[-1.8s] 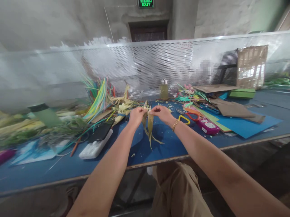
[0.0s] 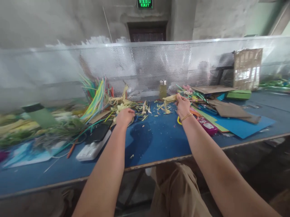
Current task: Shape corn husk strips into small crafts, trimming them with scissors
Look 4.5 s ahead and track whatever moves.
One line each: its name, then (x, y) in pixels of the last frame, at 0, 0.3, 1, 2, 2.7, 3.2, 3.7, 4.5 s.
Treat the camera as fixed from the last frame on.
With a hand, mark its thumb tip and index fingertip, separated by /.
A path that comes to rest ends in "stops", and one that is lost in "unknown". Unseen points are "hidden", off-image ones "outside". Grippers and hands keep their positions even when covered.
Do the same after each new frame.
yellow-green corn husk: (169, 100) (166, 103) (152, 124) (149, 124) (157, 114) (165, 107) stops
left hand: (134, 114)/(134, 113) (121, 110)/(121, 107) (136, 108)/(139, 106) (148, 114)/(149, 116) (153, 120)/(151, 121) (152, 116)/(152, 117) (150, 114)/(150, 116) (123, 106)/(115, 102)
right hand: (177, 94)/(177, 97) (173, 95)/(174, 99) (151, 113)/(153, 114) (148, 113)/(151, 111) (159, 102)/(160, 105) (169, 98)/(170, 101) unknown

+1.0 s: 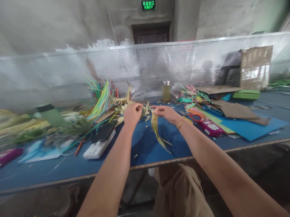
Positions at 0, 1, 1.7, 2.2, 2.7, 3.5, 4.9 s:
yellow-green corn husk: (155, 125) (151, 124) (160, 115) (167, 108) (168, 108) (167, 106) (169, 122)
left hand: (140, 108)/(142, 107) (151, 114)/(152, 116) (156, 120)/(154, 122) (155, 117)/(154, 118) (153, 114)/(153, 116) (127, 107)/(119, 103) (143, 102)/(144, 105)
right hand: (154, 114)/(156, 114) (151, 113)/(154, 111) (162, 103)/(163, 105) (172, 98)/(173, 102) unknown

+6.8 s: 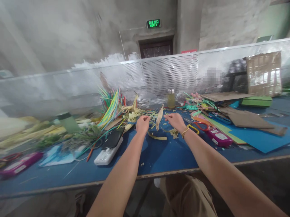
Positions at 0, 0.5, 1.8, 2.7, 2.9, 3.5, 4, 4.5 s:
pointed tan corn husk: (159, 117) (159, 117) (159, 117) (159, 117) (159, 117) (172, 108) (161, 119) (158, 115)
pale yellow corn husk: hidden hidden (135, 112) (142, 113) (141, 115) (139, 120) stops
left hand: (149, 118)/(148, 118) (153, 125)/(154, 126) unknown
right hand: (165, 116)/(166, 122) (168, 116)/(169, 121) (170, 108)/(170, 112) (170, 110)/(169, 115) (172, 109)/(170, 113) (170, 112)/(167, 113) (163, 118)/(163, 118) (161, 122)/(161, 124)

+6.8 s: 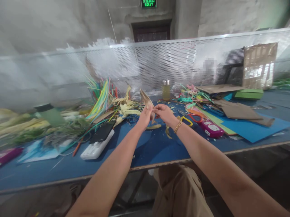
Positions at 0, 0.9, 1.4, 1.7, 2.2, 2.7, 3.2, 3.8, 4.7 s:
pointed tan corn husk: (147, 102) (152, 104) (156, 104) (155, 102) (152, 103) (153, 103) (106, 103) (141, 99) (147, 105)
pale tapered corn husk strip: hidden hidden hidden hidden hidden hidden (171, 100) (155, 108) (160, 108)
left hand: (154, 106)/(153, 112) (146, 106)/(146, 106) (152, 106)/(150, 110) (155, 111)/(151, 113) (154, 111)/(149, 113) (156, 112)/(152, 113) (117, 102)/(116, 103) (151, 106)/(148, 108) (154, 114)/(151, 114)
right hand: (153, 110)/(156, 111) (152, 111)/(154, 112) (152, 113)/(155, 112) (154, 110)/(157, 111) (154, 113)/(156, 114) (156, 113)/(157, 113) (164, 104)/(166, 105) (151, 115)/(153, 113) (167, 102)/(167, 103)

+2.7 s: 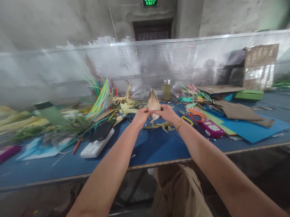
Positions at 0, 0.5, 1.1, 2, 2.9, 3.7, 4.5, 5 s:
pointed tan corn husk: (154, 102) (106, 101) (142, 98) (147, 104) (134, 101) (126, 94) (127, 94) (131, 95)
pale tapered corn husk strip: hidden (171, 100) (156, 107) (160, 107) (152, 107) (146, 102) (146, 104) (148, 106)
left hand: (156, 111)/(153, 112) (117, 100)/(116, 102) (151, 106)/(148, 107) (154, 114)/(151, 113) (144, 108)/(140, 107) (137, 105)/(132, 104) (136, 105)/(132, 105) (138, 106)/(134, 105)
right hand: (156, 112)/(157, 113) (164, 104)/(167, 105) (152, 114)/(153, 113) (168, 102)/(167, 102) (166, 106)/(164, 100) unknown

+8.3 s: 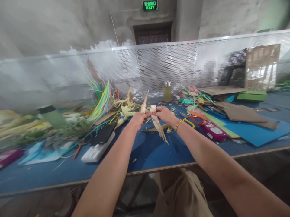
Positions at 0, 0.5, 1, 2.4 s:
pointed tan corn husk: (144, 104) (129, 103) (130, 105) (136, 115)
pale tapered corn husk strip: (158, 125) (163, 107) (158, 99) (154, 110)
left hand: (153, 113)/(150, 114) (136, 108)/(135, 110) (141, 113)/(132, 110) (112, 108)/(118, 108)
right hand: (150, 114)/(154, 115) (170, 100)/(172, 103) (168, 102)/(171, 101) (164, 112)/(165, 113)

